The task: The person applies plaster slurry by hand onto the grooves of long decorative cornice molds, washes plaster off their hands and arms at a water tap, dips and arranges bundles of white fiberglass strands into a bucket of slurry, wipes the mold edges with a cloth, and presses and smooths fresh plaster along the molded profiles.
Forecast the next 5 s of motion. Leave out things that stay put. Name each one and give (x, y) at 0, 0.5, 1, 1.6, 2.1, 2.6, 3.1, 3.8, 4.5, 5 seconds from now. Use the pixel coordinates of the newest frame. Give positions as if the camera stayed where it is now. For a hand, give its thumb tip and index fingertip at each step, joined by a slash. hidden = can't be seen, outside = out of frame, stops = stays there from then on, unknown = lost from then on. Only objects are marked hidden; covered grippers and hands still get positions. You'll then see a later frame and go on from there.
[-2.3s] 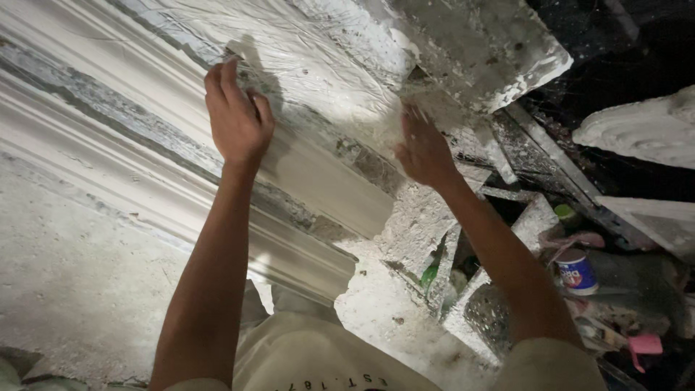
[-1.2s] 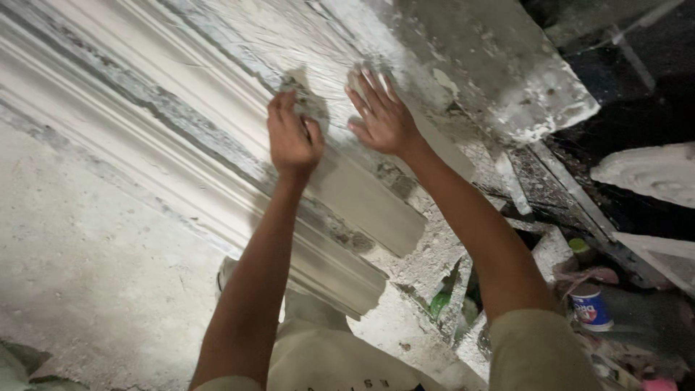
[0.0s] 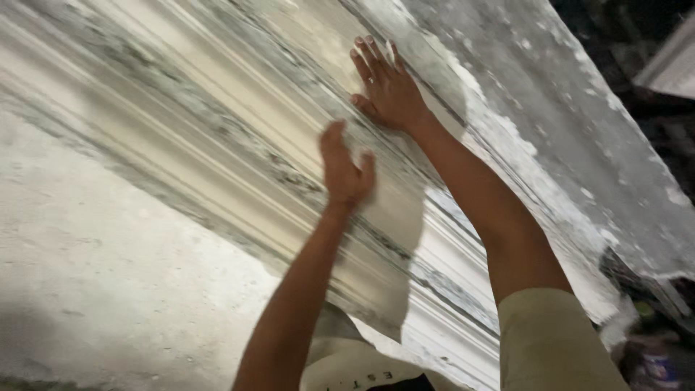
left hand: (367, 152)/(342, 125) (269, 78)/(244, 48) (213, 71)/(180, 36) (181, 115)/(149, 80) (146, 143)/(111, 110) (146, 146)/(117, 116) (189, 113)/(173, 86) outside (229, 47)/(232, 48) (213, 51)/(217, 50)
right hand: (351, 97)/(355, 52) (316, 72)/(323, 25) (292, 43)/outside (269, 3)/outside outside outside outside (234, 95)/(246, 63) (236, 105)/(258, 80) (219, 81)/(248, 64)

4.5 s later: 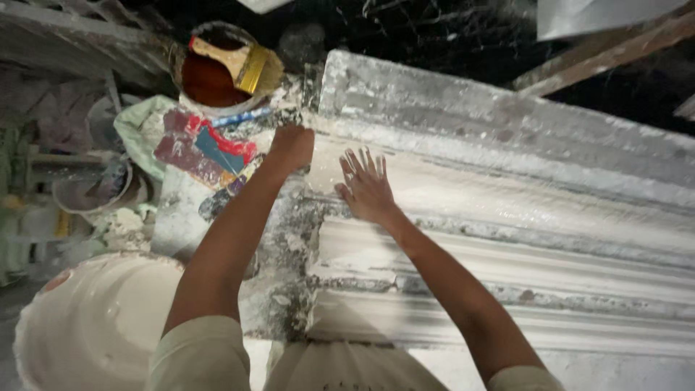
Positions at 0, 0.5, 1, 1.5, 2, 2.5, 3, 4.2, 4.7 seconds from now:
left hand: (308, 146)/(307, 144) (302, 157)/(302, 154) (341, 150)/(346, 151) (406, 160)/(424, 153) (399, 152)/(425, 150) (466, 172)/(469, 167) (370, 155)/(388, 148) (428, 136)/(453, 134) (476, 161)/(497, 157)
right hand: (339, 188)/(344, 159) (320, 177)/(330, 152) (404, 205)/(418, 183) (424, 208)/(438, 193) (420, 197)/(432, 179) (444, 208)/(454, 203) (424, 195)/(430, 186) (476, 245)/(481, 237) (500, 245)/(502, 237)

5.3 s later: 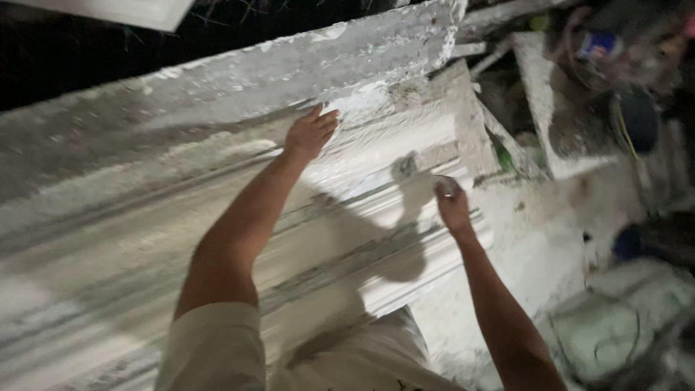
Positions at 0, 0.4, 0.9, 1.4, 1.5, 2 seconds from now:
left hand: (318, 140)/(336, 125) (246, 175)/(270, 150) (254, 163)/(278, 143) (364, 118)/(370, 103) (373, 114)/(383, 95) (323, 146)/(321, 143)
right hand: (434, 180)/(434, 174) (427, 159)/(423, 154) (386, 153)/(383, 147) (424, 166)/(422, 160) (420, 157)/(419, 150) (350, 96)/(356, 93)

